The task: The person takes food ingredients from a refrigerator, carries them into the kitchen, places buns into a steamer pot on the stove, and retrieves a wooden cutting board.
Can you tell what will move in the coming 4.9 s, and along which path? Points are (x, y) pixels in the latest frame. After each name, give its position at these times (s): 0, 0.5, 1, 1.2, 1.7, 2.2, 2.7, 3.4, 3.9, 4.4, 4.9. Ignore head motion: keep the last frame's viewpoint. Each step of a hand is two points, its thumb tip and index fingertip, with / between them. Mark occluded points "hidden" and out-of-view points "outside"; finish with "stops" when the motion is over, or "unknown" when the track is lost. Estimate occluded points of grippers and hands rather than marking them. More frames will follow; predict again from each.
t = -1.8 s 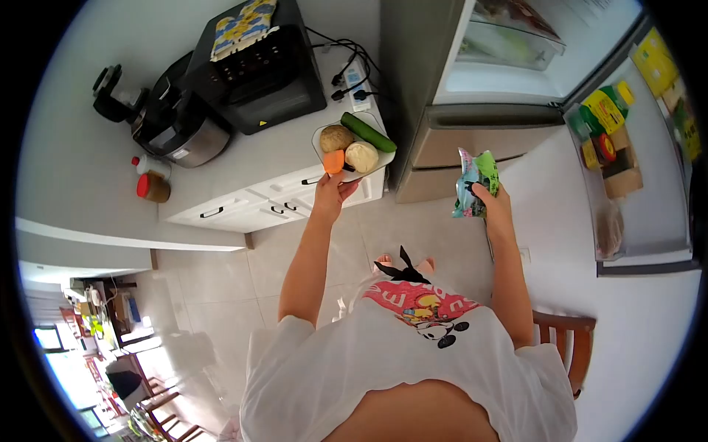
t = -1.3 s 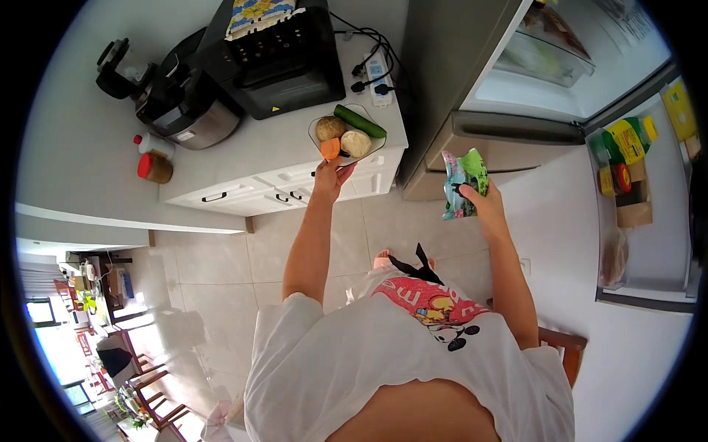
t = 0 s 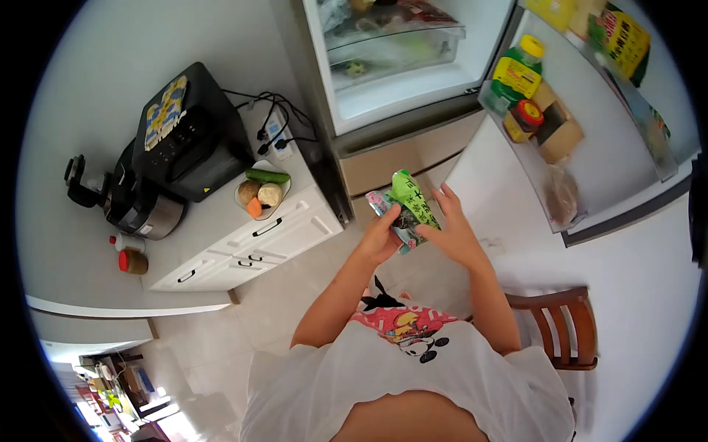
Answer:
white dark-rimmed plate with cucumber: (262, 191) (262, 191) (262, 191) (262, 191) (262, 191) (262, 191) (262, 191) (262, 190) (210, 274) (165, 363) (150, 403)
green food packet: (405, 210) (441, 219) (422, 245) (377, 259) (262, 282) (229, 280) (237, 244) (235, 267) (207, 347) (183, 418) (166, 428)
refrigerator door: (597, 122) (596, 119) (591, 123) (571, 109) (456, 36) (372, 49) (253, 84) (253, 84) (253, 84) hidden hidden
round brown bun: (249, 191) (249, 191) (249, 191) (249, 191) (249, 191) (249, 191) (249, 191) (249, 191) (199, 275) (162, 368) (157, 412)
round white bun: (270, 194) (270, 194) (270, 194) (270, 194) (270, 194) (270, 194) (270, 194) (279, 194) (231, 269) (183, 350) (163, 390)
orange carrot chunk: (254, 207) (254, 207) (254, 207) (254, 207) (254, 207) (254, 207) (254, 207) (255, 207) (206, 294) (174, 381) (165, 416)
left hand: (397, 205)/(410, 199) (430, 211)/(444, 204) (407, 239)/(426, 227) (358, 254)/(381, 237) (238, 281)/(259, 261) (213, 283)/(226, 268) (221, 248)/(234, 237) (222, 273)/(231, 260) (201, 358)/(203, 341) (183, 427)/(179, 413) (168, 437)/(167, 428)
right hand: (423, 224)/(438, 193) (584, 241)/(577, 232) (546, 253)/(539, 246) (509, 245)/(498, 238) (403, 182)/(392, 180) (370, 139)/(360, 145) (346, 155)/(335, 164) (276, 168)/(281, 170) (221, 241)/(226, 245) (157, 334)/(161, 338) (139, 386)/(141, 384)

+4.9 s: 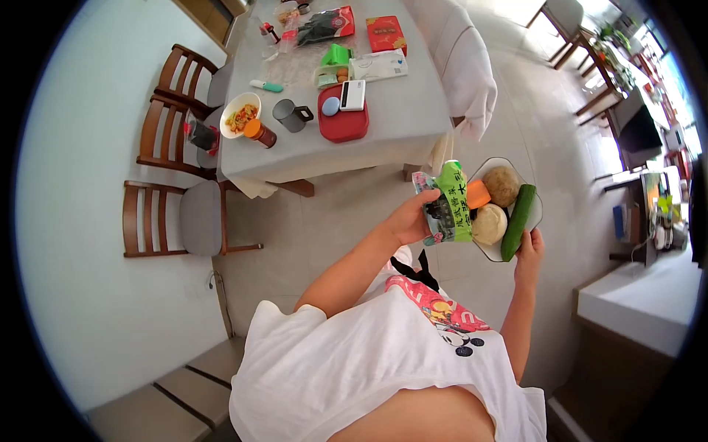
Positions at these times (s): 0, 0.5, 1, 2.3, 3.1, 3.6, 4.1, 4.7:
white dark-rimmed plate with cucumber: (502, 209) (565, 124) (576, 68) outside outside outside outside outside
green food packet: (445, 204) (528, 104) (555, 54) outside outside outside outside outside
round brown bun: (500, 186) (560, 107) (570, 57) outside outside outside outside outside
round white bun: (489, 224) (552, 144) (569, 85) outside outside outside outside outside
orange carrot chunk: (477, 194) (545, 111) (561, 60) outside outside outside outside outside
left hand: (437, 191)/(456, 192) (526, 94)/(534, 102) (549, 44)/(553, 50) outside outside outside outside outside
right hand: (525, 227)/(520, 233) (584, 143)/(580, 146) (591, 80)/(591, 83) outside outside outside outside outside

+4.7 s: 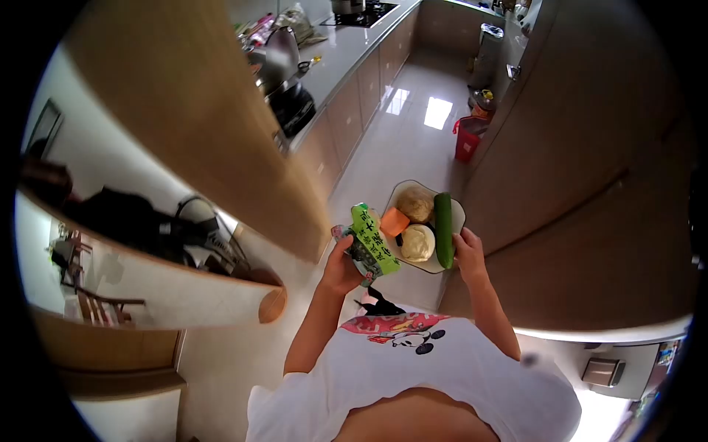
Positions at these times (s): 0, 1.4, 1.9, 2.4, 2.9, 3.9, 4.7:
white dark-rimmed plate with cucumber: (423, 227) (452, 12) outside outside outside stops
green food packet: (366, 243) (429, 18) (423, 7) (413, 4) (403, 7) stops
round brown bun: (415, 204) (452, 16) outside outside (409, 1) (403, 2) outside
round white bun: (416, 243) (451, 15) outside outside outside outside hidden
orange carrot chunk: (394, 222) (444, 9) outside outside outside outside hidden
left hand: (350, 237)/(369, 228) (427, 6)/(431, 9) outside outside outside/(402, 2) outside outside
right hand: (453, 234)/(448, 235) (466, 22)/(464, 23) (452, 2)/(451, 3) outside outside/(420, 1) outside/(415, 1) outside

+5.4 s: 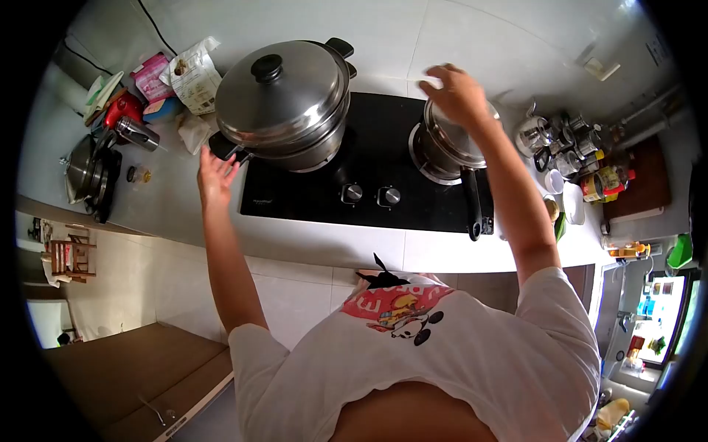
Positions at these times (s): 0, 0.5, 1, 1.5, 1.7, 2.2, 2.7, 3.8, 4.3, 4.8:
small steel saucepan lid: (462, 127) (467, 123) (497, 118) (595, 195) (601, 216) (600, 241) (596, 231) (581, 221) stops
empty white square dish: (573, 203) (573, 203) (573, 203) (573, 203) (573, 203) (578, 205) (583, 219) hidden hidden hidden
left hand: (204, 145)/(220, 145) (266, 171)/(261, 156) (401, 178)/(405, 163) (561, 231)/(563, 221) (586, 249)/(586, 235) (577, 244)/(572, 231) (577, 260)/(577, 244) (581, 245)/(580, 239) (584, 236)/(581, 228) (513, 166)/(501, 148)
right hand: (423, 84)/(429, 75) (469, 123)/(487, 115) (501, 116)/(515, 106) (607, 195)/(612, 192) (612, 216)/(616, 213) (610, 241)/(613, 237) (605, 233)/(610, 227) (588, 222)/(593, 215) (588, 214)/(595, 207) (559, 160)/(554, 147)

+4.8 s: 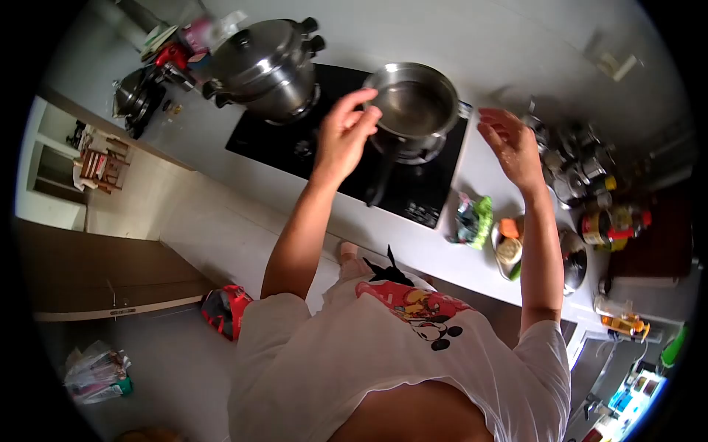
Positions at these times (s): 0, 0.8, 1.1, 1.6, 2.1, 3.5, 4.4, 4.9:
steel steamer tier with black handles: (271, 75) (269, 90) (274, 94) (297, 72) (409, 114) (385, 111) stops
large domed steel steamer lid: (252, 53) (254, 54) (256, 55) (272, 18) (402, 52) (405, 66) stops
round brown bun: hidden hidden hidden hidden hidden (527, 228) (526, 223) (553, 234)
left hand: (375, 110)/(373, 94) (203, 84)/(212, 94) (206, 81)/(217, 88) (205, 49)/(214, 57) (314, 52)/(321, 66) (325, 113)/(334, 138) (507, 262)/(523, 235) (506, 258)/(521, 237)
right hand: (482, 127)/(484, 114) (297, 32)/(299, 40) (305, 38)/(307, 41) (335, 3)/(335, 9) (482, 74)/(478, 79) (528, 234)/(541, 226) (522, 231)/(540, 225) (563, 236)/(558, 231)

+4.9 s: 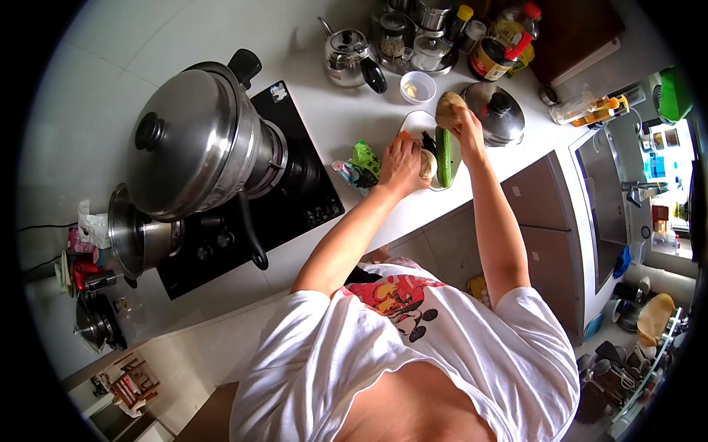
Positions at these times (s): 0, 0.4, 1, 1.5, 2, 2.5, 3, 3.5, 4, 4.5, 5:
large domed steel steamer lid: (180, 141) (180, 141) (180, 141) (180, 141) (180, 141) (180, 141) (180, 141) (180, 141) (186, 128) (140, 145) (121, 197)
round brown bun: (449, 110) (446, 127) (264, 76) (268, 58) (325, 100) (341, 140) (445, 109) (394, 63) (262, 26) (214, 41) (177, 186)
round white bun: (425, 166) (398, 147) (215, 114) (222, 94) (284, 120) (310, 156) (402, 111) (342, 76) (221, 66) (199, 76) (166, 174)
orange carrot chunk: (404, 137) (404, 137) (404, 137) (404, 137) (404, 137) (403, 142) (403, 149) (395, 160) (395, 160) (395, 160) hidden
left hand: (425, 176)/(419, 146) (405, 164)/(384, 131) (231, 141)/(179, 87) (158, 212)/(151, 166) (212, 257)/(224, 256) (275, 202)/(266, 199) (392, 163)/(390, 156) (313, 148)/(307, 135) (159, 132)/(137, 126) (94, 160)/(88, 157) (84, 213)/(84, 216)
right hand: (458, 107)/(452, 104) (466, 115)/(434, 112) (309, 30)/(228, 66) (317, 20)/(227, 62) (361, 73)/(281, 100) (368, 118)/(313, 140) (478, 99)/(415, 95) (435, 44)/(361, 51) outside/(232, 25) (205, 8)/(203, 34) (139, 182)/(166, 176)

